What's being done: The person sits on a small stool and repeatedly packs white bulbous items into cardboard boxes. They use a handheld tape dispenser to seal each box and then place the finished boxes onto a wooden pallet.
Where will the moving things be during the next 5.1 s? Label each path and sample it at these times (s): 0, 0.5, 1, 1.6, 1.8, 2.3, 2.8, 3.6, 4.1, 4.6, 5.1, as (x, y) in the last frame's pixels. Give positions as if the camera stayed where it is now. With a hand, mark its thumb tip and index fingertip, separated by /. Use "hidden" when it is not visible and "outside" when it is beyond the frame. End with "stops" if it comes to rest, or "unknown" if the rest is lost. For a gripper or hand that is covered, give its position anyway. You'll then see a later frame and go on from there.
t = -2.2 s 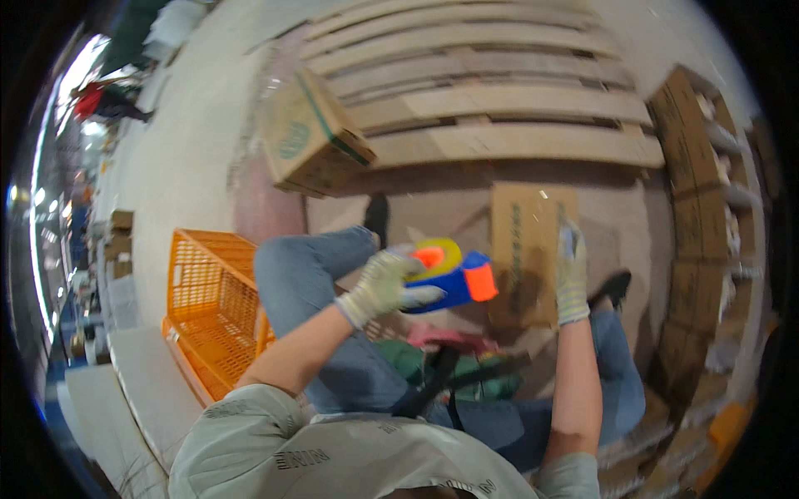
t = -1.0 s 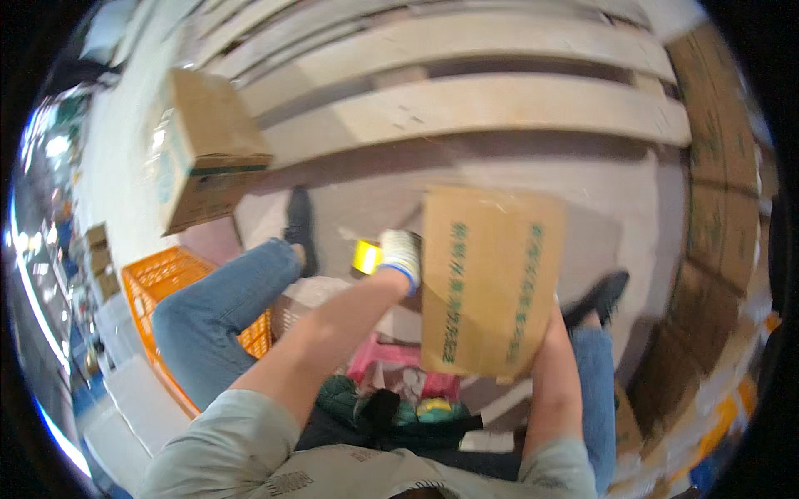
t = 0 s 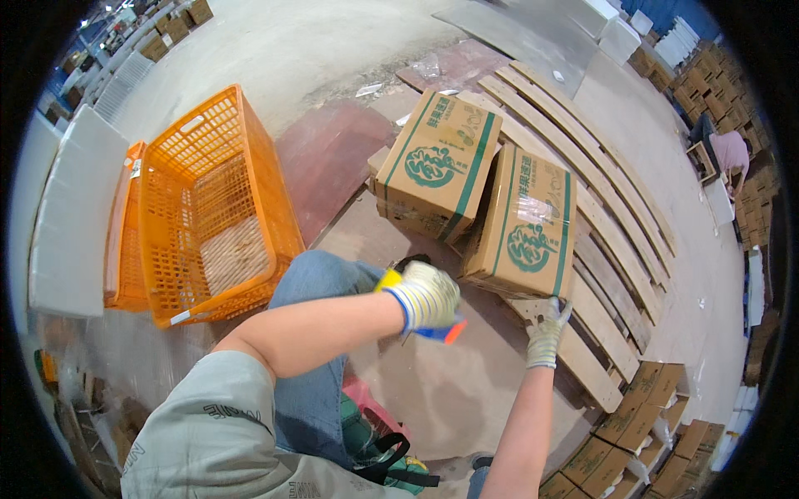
blue and orange tape dispenser with yellow roll: (422, 312) (409, 286) (424, 316) (416, 387) (415, 404) (412, 403) (443, 381) (474, 378) (487, 331) (503, 348) (524, 357)
cardboard box with green print: (522, 225) (520, 221) (499, 206) (468, 203) stops
cardboard box with green print: outside outside outside outside outside outside (528, 485) (545, 418) (531, 428) (472, 430) (478, 437)
clear air cushion sheet: hidden hidden hidden outside outside outside outside (552, 480) outside stops
left hand: (462, 319)/(435, 304) (450, 321)/(441, 312) (443, 357)/(447, 351) (429, 395)/(422, 360) (426, 404)/(425, 369) (414, 414)/(421, 382) (441, 402)/(463, 392) (474, 398)/(482, 389) (484, 351)/(485, 344) (508, 390)/(493, 371) (501, 391)/(507, 369)
right hand: (557, 297)/(559, 299) (541, 280)/(549, 275) (488, 259)/(516, 245) (470, 298)/(475, 286) (519, 407)/(521, 406) outside (518, 466)/(519, 466) (533, 445)/(539, 439) (499, 414)/(508, 407) (428, 493)/(431, 486) (462, 491)/(458, 493)

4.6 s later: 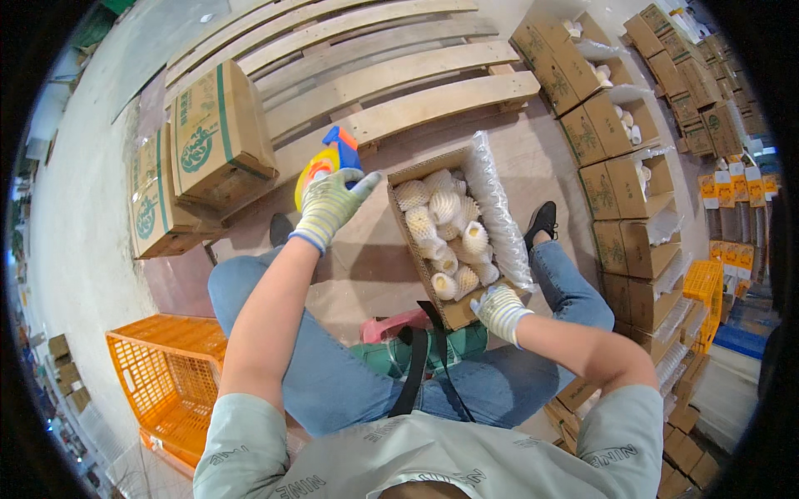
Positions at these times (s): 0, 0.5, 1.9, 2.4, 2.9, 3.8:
blue and orange tape dispenser with yellow roll: (328, 166) (373, 148) (376, 201) (330, 191) (445, 206) (397, 202)
cardboard box with green print: (452, 235) (458, 231) (453, 215) (444, 178) (494, 192) (497, 200)
left hand: (374, 179)/(357, 184) (397, 186)/(379, 169) (404, 228)/(396, 223) (377, 223)/(366, 225) (516, 231)/(498, 234) (450, 220)/(435, 218)
right hand: (482, 314)/(479, 307) (504, 281)/(508, 285) (420, 240)/(412, 218) (421, 195)/(414, 183) (455, 200)/(450, 189) (519, 209)/(515, 200)

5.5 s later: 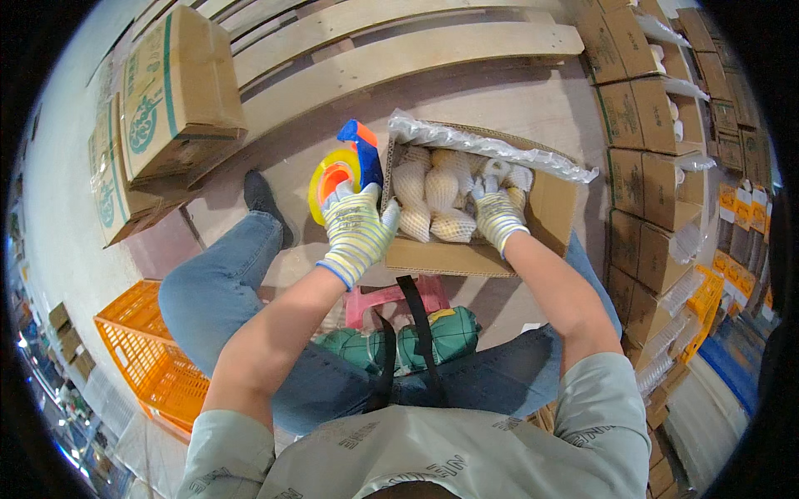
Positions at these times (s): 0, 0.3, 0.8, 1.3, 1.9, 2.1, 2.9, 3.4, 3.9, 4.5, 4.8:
blue and orange tape dispenser with yellow roll: (347, 175) (343, 169) (347, 170) (355, 215) (352, 217) (368, 222) (432, 75) (428, 72) (432, 76) (428, 81) (436, 77)
cardboard box with green print: (474, 200) (477, 192) (476, 202) (465, 202) (481, 191) (478, 188) (472, 200) (454, 170) (445, 172) stops
clear air cushion sheet: (489, 147) (489, 147) (489, 147) (458, 201) (488, 201) (488, 201) (488, 201) (488, 201) hidden hidden hidden
left hand: (393, 207)/(372, 195) (394, 204)/(374, 195) (395, 207)/(375, 192) (384, 208)/(385, 196) (428, 217)/(395, 206) (438, 220)/(411, 215) (461, 118)/(443, 98) (461, 122)/(448, 109) (465, 120)/(451, 112) (476, 132)/(446, 110) (476, 130)/(454, 109)
right hand: (479, 206)/(477, 175) (461, 209)/(463, 166) (422, 232)/(410, 201) (435, 228)/(456, 216) (537, 195)/(547, 179) (480, 187)/(491, 154) (444, 219)/(466, 173) (436, 225)/(439, 200) (513, 184)/(538, 201) (485, 175)/(538, 194) (491, 171)/(537, 176)

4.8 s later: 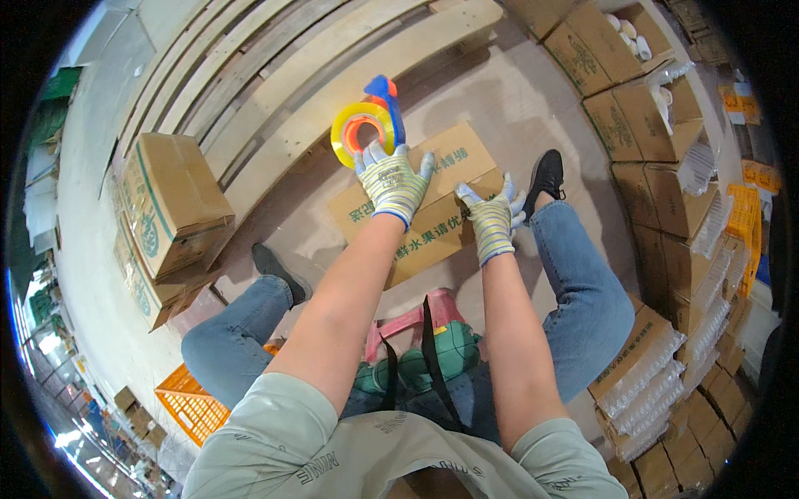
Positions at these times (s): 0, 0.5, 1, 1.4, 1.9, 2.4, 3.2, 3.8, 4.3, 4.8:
blue and orange tape dispenser with yellow roll: (371, 125) (376, 223) (354, 220) (377, 218) (382, 237) (412, 219) (426, 208) (328, 276) (340, 258) (295, 190)
left hand: (426, 158)/(401, 146) (364, 261)/(377, 237) (321, 194)/(324, 228) (355, 191)/(341, 220) (362, 224)/(351, 237) (407, 213)/(369, 231) (440, 189)/(398, 212) (324, 273)/(301, 289) (335, 252)/(325, 258) (346, 184)/(328, 185)
right hand: (456, 190)/(510, 176) (457, 181)/(504, 171) (455, 181)/(502, 170) (464, 172)/(498, 163) (402, 178)/(410, 200) (539, 100)/(544, 115) (467, 139)/(473, 135) (389, 167)/(399, 138) unknown

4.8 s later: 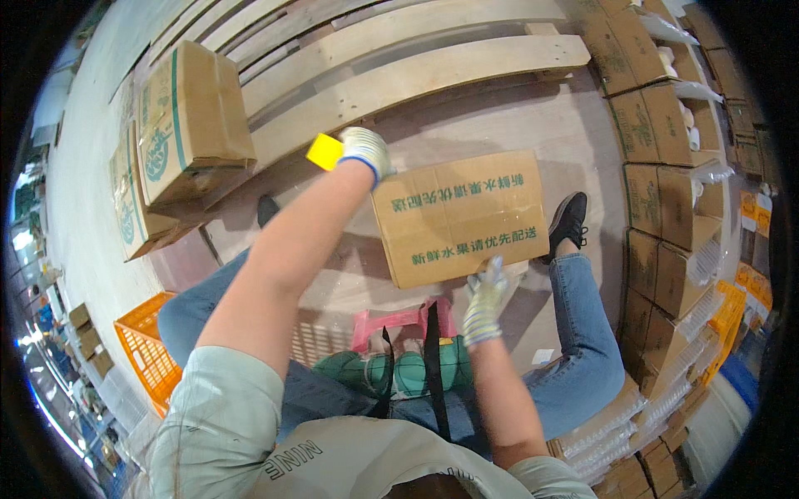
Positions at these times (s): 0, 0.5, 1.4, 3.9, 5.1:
blue and orange tape dispenser with yellow roll: (335, 152) (366, 298) (364, 217) (347, 255) (435, 205)
cardboard box with green print: (459, 217) (474, 221) (457, 224) (272, 82) (272, 82)
cardboard box with green print: (589, 424) (589, 424) hidden (597, 365) (587, 206)
left hand: (391, 165)/(370, 159) (362, 315)/(333, 293) (372, 217)/(348, 214) (350, 234)/(331, 225) (444, 217)/(441, 197)
right hand: (483, 253)/(485, 258) (486, 201)/(530, 184) (533, 193)/(536, 198) (601, 350)/(596, 356) (523, 251)/(519, 243)

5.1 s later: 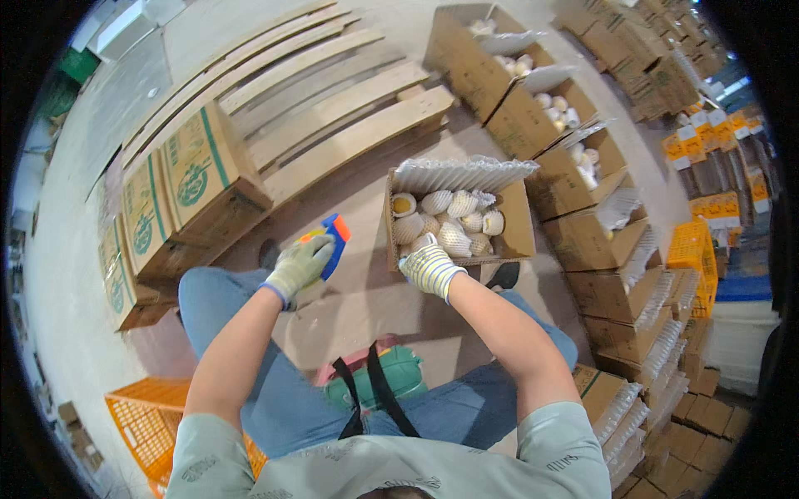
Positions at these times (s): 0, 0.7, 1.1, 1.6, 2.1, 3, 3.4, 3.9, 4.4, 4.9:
blue and orange tape dispenser with yellow roll: (325, 243) (309, 278) (312, 273) (310, 272) (314, 270) (325, 276) (332, 280) (311, 263) (320, 263) (381, 193)
cardboard box with green print: (459, 218) (407, 276) (411, 281) (412, 282) (414, 274) (408, 266) (412, 270) (406, 268) (407, 274) (414, 287)
clear air cushion sheet: (464, 175) (464, 175) (464, 175) (464, 175) (464, 175) (401, 268) (411, 271) (407, 261) stops
left hand: (330, 249)/(330, 238) (345, 285)/(333, 276) (348, 286)/(335, 275) (345, 286)/(332, 273) (351, 280)/(333, 270) (338, 278)/(346, 277) (351, 285)/(351, 273) (361, 274)/(340, 263) (364, 278)/(353, 269) (415, 222)/(390, 216)
right hand: (411, 269)/(410, 266) (368, 276)/(367, 251) (359, 284)/(363, 272) (412, 252)/(439, 246) (426, 260)/(439, 237) (394, 261)/(404, 252) (383, 280)/(395, 281) (450, 260)/(463, 242) (391, 289)/(443, 258) (390, 294)/(437, 265)

